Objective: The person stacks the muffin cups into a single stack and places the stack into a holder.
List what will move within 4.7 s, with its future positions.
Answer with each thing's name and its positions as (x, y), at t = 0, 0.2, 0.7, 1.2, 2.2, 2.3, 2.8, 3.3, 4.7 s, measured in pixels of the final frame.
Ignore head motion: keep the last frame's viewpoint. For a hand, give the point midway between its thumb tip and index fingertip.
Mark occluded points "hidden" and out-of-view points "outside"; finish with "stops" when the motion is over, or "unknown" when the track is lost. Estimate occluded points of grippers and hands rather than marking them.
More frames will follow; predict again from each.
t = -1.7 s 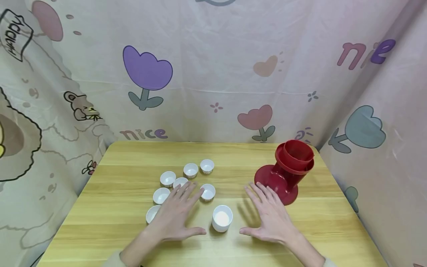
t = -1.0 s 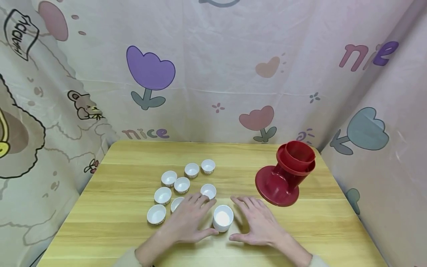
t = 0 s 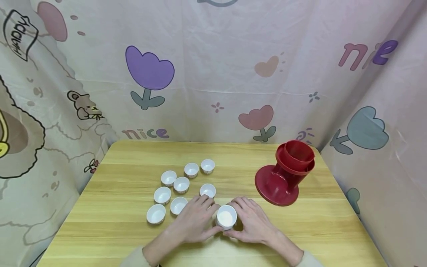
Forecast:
stack of white muffin cups: (226, 218) (227, 217) (231, 214) (233, 210) (236, 206) stops
left hand: (217, 221) (218, 220) (221, 217) (217, 211) (204, 195) (204, 195) (203, 195) (202, 194) (212, 195)
right hand: (221, 224) (222, 222) (226, 220) (229, 217) (232, 213) stops

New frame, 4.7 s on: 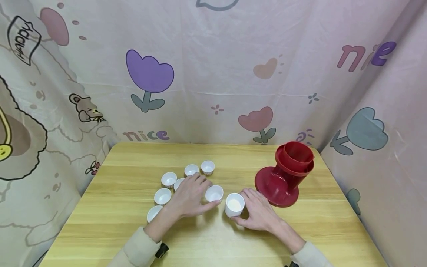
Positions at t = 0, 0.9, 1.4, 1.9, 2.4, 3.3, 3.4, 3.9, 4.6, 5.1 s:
white muffin cup: (214, 195) (222, 196) (229, 196) (232, 199) (234, 201) stops
left hand: (211, 196) (219, 198) (227, 198) (230, 201) (232, 203) (232, 205) (232, 205) (232, 206) (232, 205) (224, 198)

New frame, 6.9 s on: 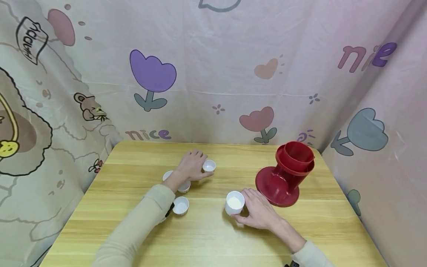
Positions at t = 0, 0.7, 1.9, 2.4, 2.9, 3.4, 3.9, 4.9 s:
white muffin cup: (209, 167) (209, 167) (211, 167) (209, 169) (208, 173) (209, 178) (212, 183) (218, 188)
left hand: (205, 166) (205, 166) (206, 166) (205, 170) (203, 175) (205, 180) (209, 185) (215, 191)

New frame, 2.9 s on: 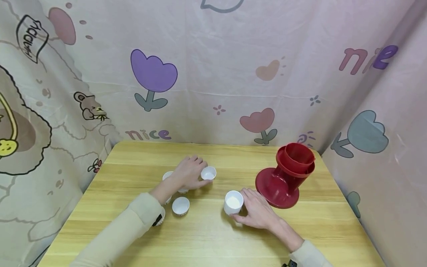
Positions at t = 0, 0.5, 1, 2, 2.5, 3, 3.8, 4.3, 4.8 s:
white muffin cup: (208, 174) (209, 179) (213, 184) (219, 189) (225, 192) (230, 194) (234, 198) stops
left hand: (204, 175) (205, 181) (210, 186) (216, 192) (222, 194) (227, 197) (231, 201) stops

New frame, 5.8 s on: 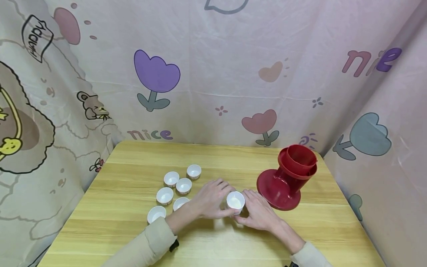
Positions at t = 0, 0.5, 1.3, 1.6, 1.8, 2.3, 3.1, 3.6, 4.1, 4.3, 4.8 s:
white muffin cup: (180, 204) (180, 204) (180, 204) (180, 204) (180, 204) (180, 204) (183, 207) (183, 207) (183, 208) (186, 208) (192, 210)
left hand: (233, 204) (229, 202) (212, 200) (204, 201) (200, 201) (189, 204) (183, 207) (181, 207) (181, 208) (183, 209) (188, 211)

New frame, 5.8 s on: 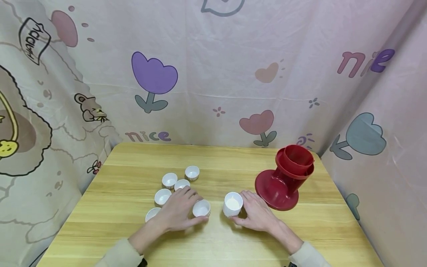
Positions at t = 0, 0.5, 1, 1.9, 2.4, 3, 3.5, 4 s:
white muffin cup: (201, 210) (208, 207) (211, 204) (220, 201) (228, 201) (233, 199) stops
left hand: (200, 212) (207, 209) (210, 206) (219, 203) (227, 203) (232, 201) stops

